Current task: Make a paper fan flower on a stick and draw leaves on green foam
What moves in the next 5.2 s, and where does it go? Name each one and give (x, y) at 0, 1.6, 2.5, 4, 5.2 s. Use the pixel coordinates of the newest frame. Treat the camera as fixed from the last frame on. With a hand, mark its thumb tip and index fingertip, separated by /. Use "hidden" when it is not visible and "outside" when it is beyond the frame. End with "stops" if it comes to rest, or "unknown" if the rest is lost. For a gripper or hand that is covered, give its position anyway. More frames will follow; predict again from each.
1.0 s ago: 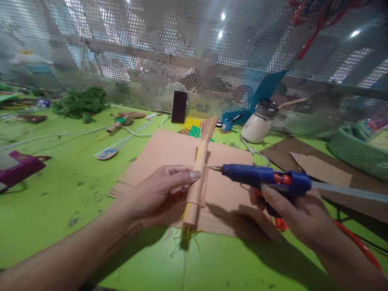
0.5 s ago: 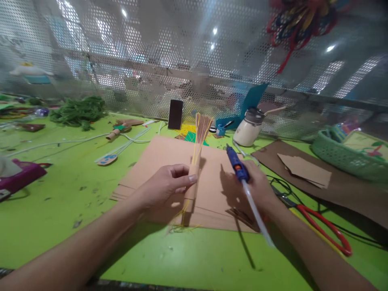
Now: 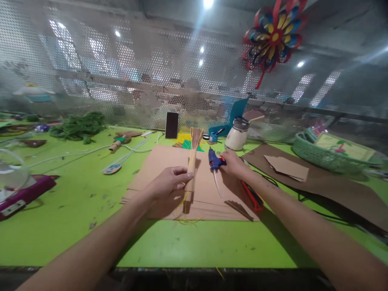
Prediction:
folded brown paper fan with tube handle and yellow string: (192, 166) (174, 185) (171, 188) (175, 184) (174, 184)
right hand: (216, 160)/(216, 154) (186, 195)/(188, 189) (193, 194)/(193, 195) stops

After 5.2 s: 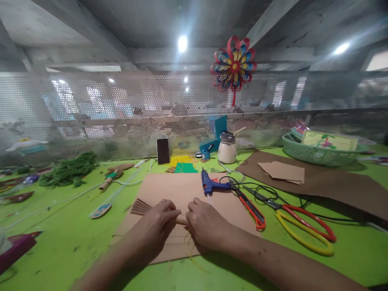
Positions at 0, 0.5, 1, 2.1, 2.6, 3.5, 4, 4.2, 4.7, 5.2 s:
folded brown paper fan with tube handle and yellow string: (169, 215) (165, 213) (166, 215) (167, 217) (167, 218) (168, 216) (166, 198) (169, 192) (179, 178) (173, 182)
left hand: (180, 217)/(184, 224) (179, 217)/(180, 226) (177, 217)/(180, 226) (178, 220)/(180, 228) (179, 219)/(182, 227) (179, 220)/(182, 227) (152, 193)/(159, 188) (161, 201)/(168, 200) (167, 222)/(166, 232) (175, 197)/(185, 189)
right hand: (187, 224)/(188, 226) (185, 227)/(186, 227) (189, 224)/(188, 227) (188, 224)/(188, 228) (190, 221)/(191, 228) (190, 224)/(193, 226) (192, 209)/(192, 213) (193, 206)/(191, 209) (192, 195)/(193, 200) (192, 206)/(186, 212)

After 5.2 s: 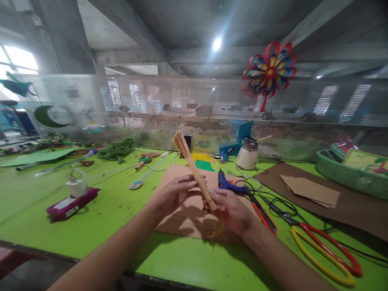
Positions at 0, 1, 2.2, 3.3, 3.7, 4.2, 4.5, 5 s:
folded brown paper fan with tube handle and yellow string: (196, 172) (194, 173) (190, 174) (184, 169) stops
left hand: (196, 184)/(204, 180) (201, 190)/(202, 189) (195, 180)/(196, 181) (188, 178)/(191, 176) (190, 180)/(192, 179) (192, 178)/(190, 177) (195, 181)/(193, 177) (191, 178)/(193, 174)
right hand: (209, 194)/(204, 199) (206, 197)/(202, 202) (200, 196)/(201, 201) (210, 247)/(223, 264) (194, 214)/(198, 219) (188, 205)/(189, 214) (192, 205)/(191, 210) (189, 208)/(194, 220)

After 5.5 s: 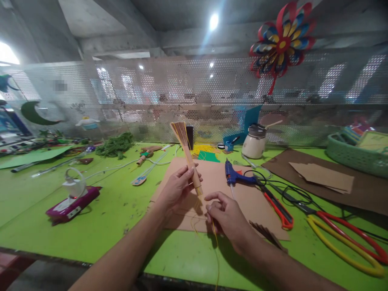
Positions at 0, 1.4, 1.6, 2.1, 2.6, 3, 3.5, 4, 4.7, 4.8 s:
folded brown paper fan with tube handle and yellow string: (190, 162) (192, 164) (192, 159) (188, 159) (188, 162) (195, 170) (191, 169) (191, 166) stops
left hand: (196, 169)/(198, 166) (199, 171)/(200, 170) (200, 171)/(200, 169) (197, 170)/(198, 166) (192, 170)/(196, 168) (195, 176)/(201, 175) (193, 175)/(199, 174) (192, 172)/(198, 171) stops
right hand: (205, 205)/(205, 202) (204, 212)/(198, 212) (199, 208)/(196, 203) (197, 207)/(197, 223) (212, 199)/(213, 211) (211, 204)/(213, 221) (203, 216)/(213, 233) (217, 201)/(221, 213) (207, 203)/(204, 209) (206, 205)/(204, 214)

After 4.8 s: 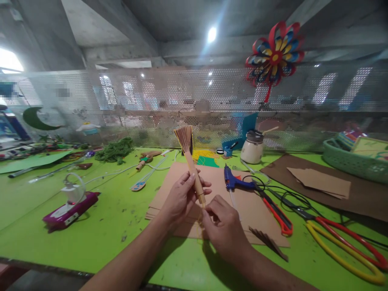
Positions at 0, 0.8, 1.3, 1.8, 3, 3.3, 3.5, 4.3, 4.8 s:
folded brown paper fan with tube handle and yellow string: (192, 168) (193, 169) (196, 176) (193, 174) (197, 173) (197, 175) (197, 175) (199, 178) (202, 174)
left hand: (198, 175)/(199, 173) (197, 178)/(198, 177) (199, 179)/(200, 179) (196, 178)/(198, 176) (200, 180)/(202, 180) (200, 179)/(202, 179) (198, 179)/(202, 178) (199, 180)/(204, 178) (203, 182)/(207, 178)
right hand: (206, 210)/(204, 220) (191, 247)/(189, 253) (196, 254)/(190, 257) (200, 218)/(205, 228) (205, 206)/(204, 215) (200, 219)/(198, 227) (202, 216)/(202, 225) (196, 217)/(197, 226) (198, 213)/(203, 224)

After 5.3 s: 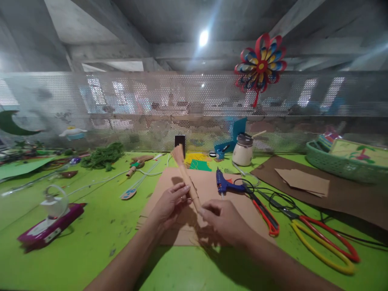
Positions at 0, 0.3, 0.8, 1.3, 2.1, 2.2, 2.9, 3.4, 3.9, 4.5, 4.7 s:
blue hot glue gun: (225, 184) (225, 184) (221, 183) (228, 180) (226, 194) (226, 194) (226, 193) (225, 197) (226, 193) (224, 198) (224, 199)
right hand: (199, 213)/(198, 222) (212, 195)/(210, 200) (222, 189)/(224, 184) (228, 188)/(225, 192) (229, 204)/(228, 216) (229, 204)/(230, 217) (228, 203)/(231, 216) (228, 206)/(228, 217) (227, 203)/(231, 216) (227, 208)/(231, 221) (227, 210)/(232, 222)

